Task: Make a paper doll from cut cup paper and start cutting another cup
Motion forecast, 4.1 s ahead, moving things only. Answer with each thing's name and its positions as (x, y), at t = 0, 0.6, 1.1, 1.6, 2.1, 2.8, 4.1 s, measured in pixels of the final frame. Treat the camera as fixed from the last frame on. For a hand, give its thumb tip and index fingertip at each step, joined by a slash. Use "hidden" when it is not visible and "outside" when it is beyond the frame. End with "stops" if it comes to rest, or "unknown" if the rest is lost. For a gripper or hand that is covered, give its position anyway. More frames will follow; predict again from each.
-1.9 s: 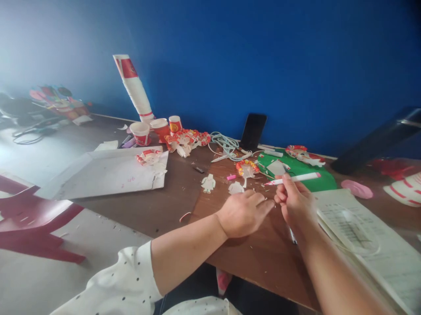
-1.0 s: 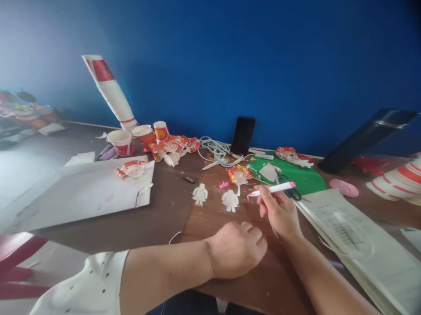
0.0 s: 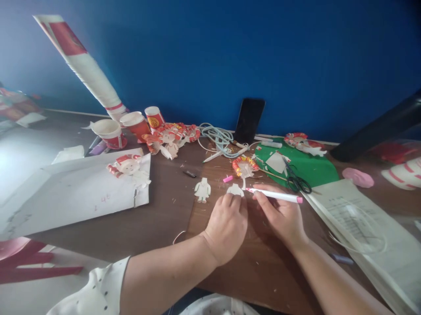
white and pink marker: (275, 195) (283, 197) (264, 180) (257, 181) (256, 182) stops
left hand: (243, 213)/(244, 204) (241, 221)/(239, 209) stops
right hand: (257, 193)/(254, 187) (263, 193)/(261, 183) (248, 180)/(248, 177) (244, 183)/(243, 181) (243, 184)/(243, 181) stops

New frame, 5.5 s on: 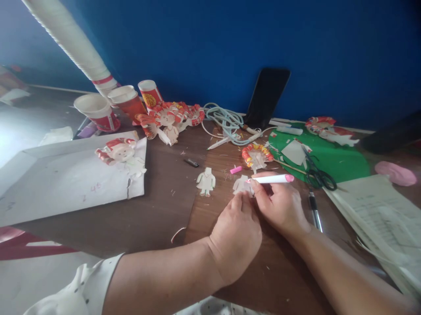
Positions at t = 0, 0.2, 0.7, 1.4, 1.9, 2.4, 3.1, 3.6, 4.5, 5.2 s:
white and pink marker: (270, 179) (271, 179) (270, 179) (269, 180) (268, 178) (268, 178) (277, 178) (299, 185) (285, 187) (276, 183)
right hand: (254, 181)/(253, 178) (254, 181)/(253, 178) (254, 182)/(254, 179) (253, 183)/(253, 179) (253, 182)/(253, 178) (252, 182)/(253, 178) (257, 178)/(257, 175) (266, 182)/(267, 175) (260, 180)/(262, 176) (254, 180)/(256, 178)

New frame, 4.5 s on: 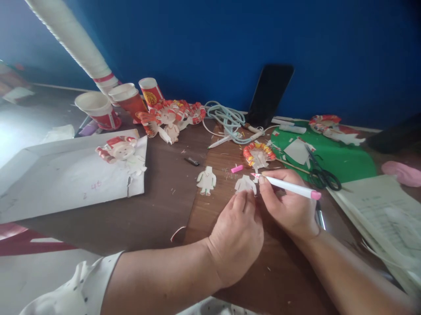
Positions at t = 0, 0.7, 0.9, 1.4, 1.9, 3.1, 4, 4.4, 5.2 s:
white and pink marker: (287, 186) (278, 183) (275, 182) stops
left hand: (258, 223)/(254, 207) (252, 212)/(249, 192) (252, 212)/(249, 193) stops
right hand: (261, 179)/(264, 175) (256, 179)/(257, 177) (254, 180)/(255, 178) (252, 181)/(254, 179) (254, 180)/(256, 177) (255, 180)/(256, 178) (254, 180)/(256, 180) stops

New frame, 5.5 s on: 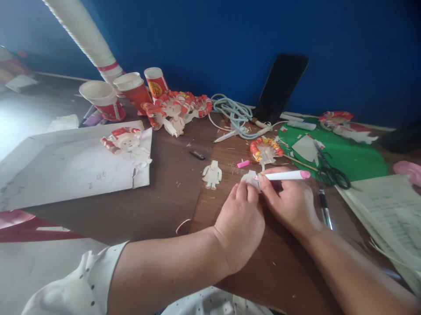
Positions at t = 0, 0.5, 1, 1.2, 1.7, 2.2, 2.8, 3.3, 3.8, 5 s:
white and pink marker: (282, 176) (281, 176) (280, 176) (280, 176) (280, 175) (290, 177) (280, 174) stops

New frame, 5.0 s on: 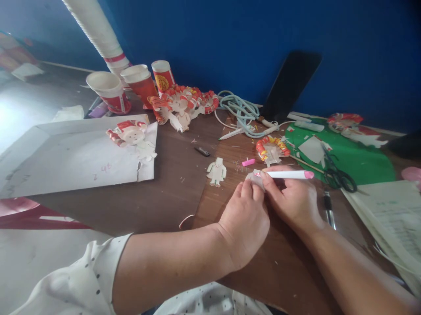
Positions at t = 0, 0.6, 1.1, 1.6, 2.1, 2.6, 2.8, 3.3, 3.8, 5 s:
white and pink marker: (285, 174) (285, 175) (286, 175) (286, 176) (287, 177) (287, 177) (287, 176) (288, 176) (289, 176) (295, 178)

